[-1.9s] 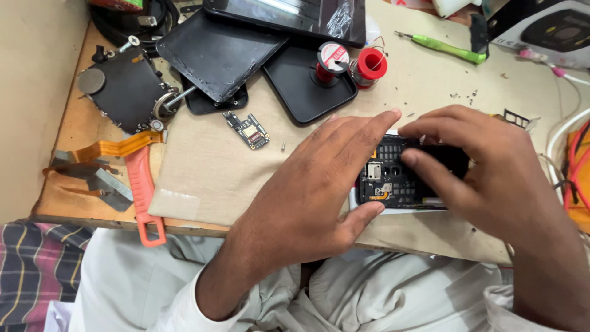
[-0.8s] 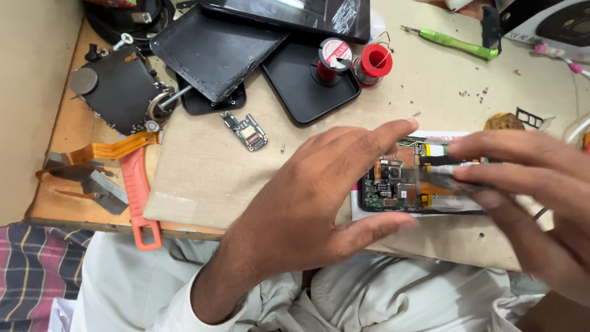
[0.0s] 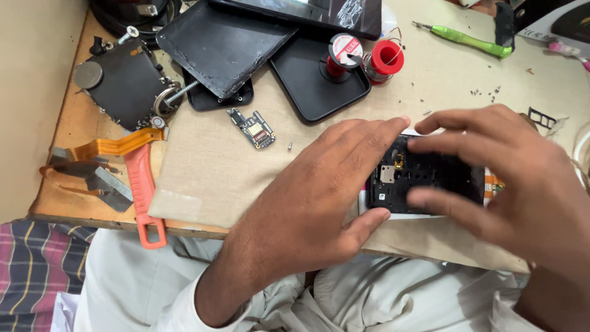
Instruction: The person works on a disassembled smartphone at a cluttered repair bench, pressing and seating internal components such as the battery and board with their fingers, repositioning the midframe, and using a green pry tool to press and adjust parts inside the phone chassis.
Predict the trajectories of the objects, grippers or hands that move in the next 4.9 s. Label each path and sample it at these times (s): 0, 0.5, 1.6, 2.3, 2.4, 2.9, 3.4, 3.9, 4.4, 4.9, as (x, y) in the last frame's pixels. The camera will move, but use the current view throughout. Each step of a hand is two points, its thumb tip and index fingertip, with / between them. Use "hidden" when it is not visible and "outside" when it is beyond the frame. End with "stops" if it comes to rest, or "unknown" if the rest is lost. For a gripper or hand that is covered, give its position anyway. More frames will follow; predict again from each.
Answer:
black plastic midframe cover: (426, 177) (420, 172) (424, 172) (418, 173) (419, 175) (418, 178) (413, 177) (412, 178) (414, 175) (419, 175)
left hand: (385, 220)/(404, 115) (385, 221)/(384, 132) (379, 212)/(383, 172) (394, 204)/(394, 169) (396, 204)/(397, 174) (382, 210)/(399, 184) (377, 223)/(389, 194) (389, 214)/(385, 194) (382, 218)/(390, 193) (383, 216)/(392, 140)
right hand: (416, 200)/(419, 143) (411, 224)/(403, 172) (412, 222)/(392, 185) (404, 232)/(408, 199) (403, 237)/(412, 200) (396, 237)/(403, 192) (399, 233)/(405, 194) (398, 243)/(398, 205) (396, 226)/(405, 195) (400, 223)/(414, 161)

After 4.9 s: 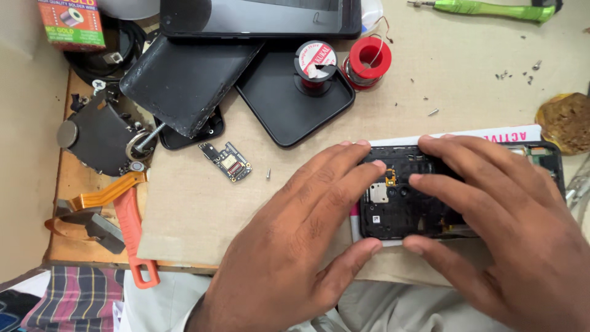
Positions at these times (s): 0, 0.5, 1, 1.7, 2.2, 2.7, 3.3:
black plastic midframe cover: (424, 196) (434, 188) (441, 176) (450, 172) (465, 143) (462, 151) (448, 170)
opened smartphone chassis: (461, 191) (452, 197) (456, 197) (456, 196) (457, 197) (454, 198) (449, 199)
left hand: (378, 250)/(375, 164) (372, 252)/(360, 165) (381, 257)/(374, 202) (390, 272)/(371, 207) (384, 262)/(371, 212) (385, 255)/(375, 215) (364, 241)/(367, 191)
right hand: (412, 246)/(422, 174) (451, 220)/(451, 169) (480, 199)/(472, 169) (504, 186)/(491, 169) (542, 181)/(506, 160) (529, 188)/(491, 162) (513, 203)/(491, 175)

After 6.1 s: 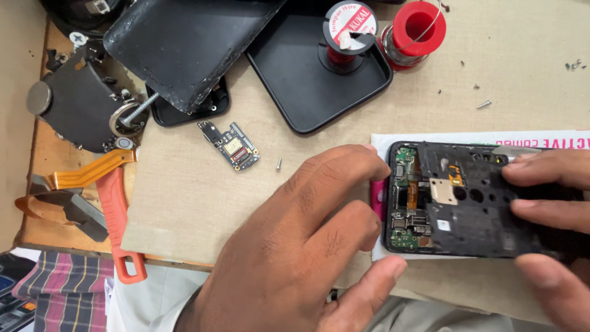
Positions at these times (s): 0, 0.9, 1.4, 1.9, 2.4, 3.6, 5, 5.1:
black plastic midframe cover: (496, 201) (470, 198) (470, 197) (466, 199) (467, 199) (468, 200) (474, 207) (478, 204)
left hand: (394, 272)/(358, 245) (403, 285)/(394, 195) (405, 269)/(421, 160) (401, 263)/(422, 151) (401, 256)/(403, 223) (426, 237)/(429, 148) (383, 241)/(403, 136) (383, 240)/(407, 138)
right hand: (507, 251)/(519, 207) (441, 266)/(462, 217) (445, 261)/(454, 213) (448, 262)/(445, 221) (442, 265)/(444, 230) (438, 247)/(456, 208) (454, 258)/(481, 170) (453, 261)/(483, 172)

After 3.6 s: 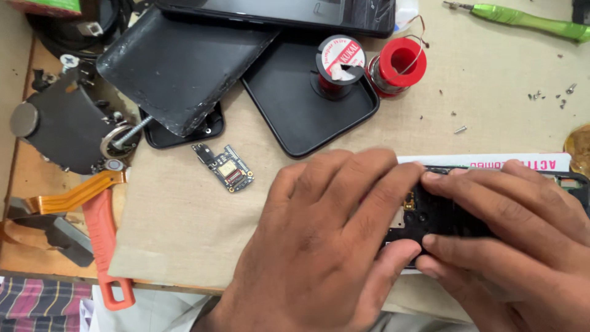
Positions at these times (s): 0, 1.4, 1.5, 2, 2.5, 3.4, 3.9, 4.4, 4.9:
black plastic midframe cover: (447, 219) (453, 227) (456, 221) (483, 304) (475, 320) (466, 320) (467, 320) (468, 312) (494, 315)
opened smartphone chassis: (479, 221) (476, 232) (473, 232) (466, 226) (465, 221) (467, 219) (467, 218) (454, 217) (454, 219)
left hand: (410, 255)/(412, 173) (373, 261)/(390, 165) (373, 261)/(394, 167) (367, 268)/(386, 225) (390, 289)/(388, 260) (417, 291)/(405, 276) (419, 300)/(401, 286) (395, 296)/(410, 271) (376, 276)/(391, 225)
right hand: (421, 262)/(436, 225) (435, 272)/(457, 191) (435, 275)/(459, 193) (479, 304)/(523, 263) (481, 330)/(500, 302) outside outside outside (514, 330)/outside

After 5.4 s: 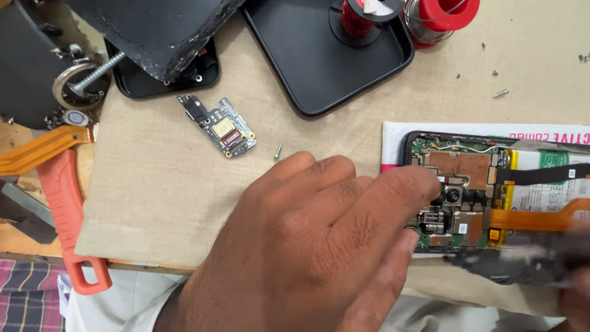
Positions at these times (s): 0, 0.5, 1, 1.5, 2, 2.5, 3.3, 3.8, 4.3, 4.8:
black plastic midframe cover: (516, 262) (520, 215) outside outside outside (568, 212) (496, 208) (505, 218) (493, 214) (483, 212)
opened smartphone chassis: (505, 196) (522, 208) (510, 205) (513, 205) (516, 211) (516, 210) (549, 230) (548, 231) (531, 223) (513, 213)
left hand: (401, 246)/(426, 173) (429, 292)/(454, 130) (433, 286)/(434, 124) (425, 282)/(443, 170) (436, 280)/(435, 178) (478, 285)/(473, 177) (469, 282)/(496, 149) (450, 277)/(463, 148) (417, 276)/(430, 169) (413, 284)/(455, 176)
right hand: (536, 253)/(547, 245) (574, 185)/(573, 164) outside outside outside unknown

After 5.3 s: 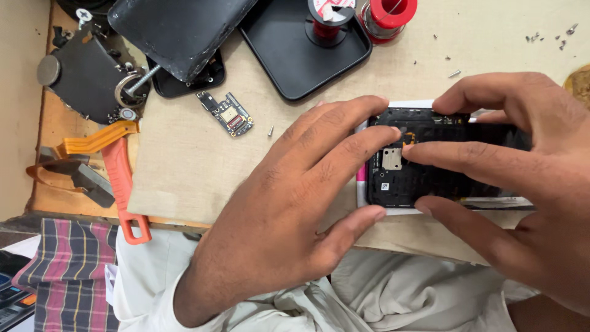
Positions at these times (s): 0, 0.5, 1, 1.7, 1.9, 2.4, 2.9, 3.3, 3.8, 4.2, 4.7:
black plastic midframe cover: (441, 159) (443, 159) (441, 156) (446, 153) (440, 155) (439, 157) (440, 158) (437, 159) (434, 164) (425, 171) (428, 164)
opened smartphone chassis: (468, 159) (465, 159) (465, 156) (473, 153) (471, 152) (469, 154) (470, 155) (469, 156) (467, 159) (448, 169) (454, 165)
left hand: (383, 219)/(393, 129) (382, 211)/(395, 116) (386, 209)/(390, 112) (380, 211)/(391, 171) (376, 205)/(386, 171) (384, 194)/(383, 187) (385, 194)/(383, 191) (396, 212)/(376, 206) (393, 227)/(400, 201) (367, 214)/(386, 198) (378, 215)/(388, 199)
right hand: (428, 205)/(413, 145) (429, 198)/(420, 137) (426, 199)/(413, 104) (424, 200)/(417, 136) (418, 202)/(417, 151) (412, 217)/(413, 159) (409, 214)/(427, 163) (413, 220)/(429, 165) (426, 224)/(444, 185) (573, 171)/outside (582, 55)/(581, 37)

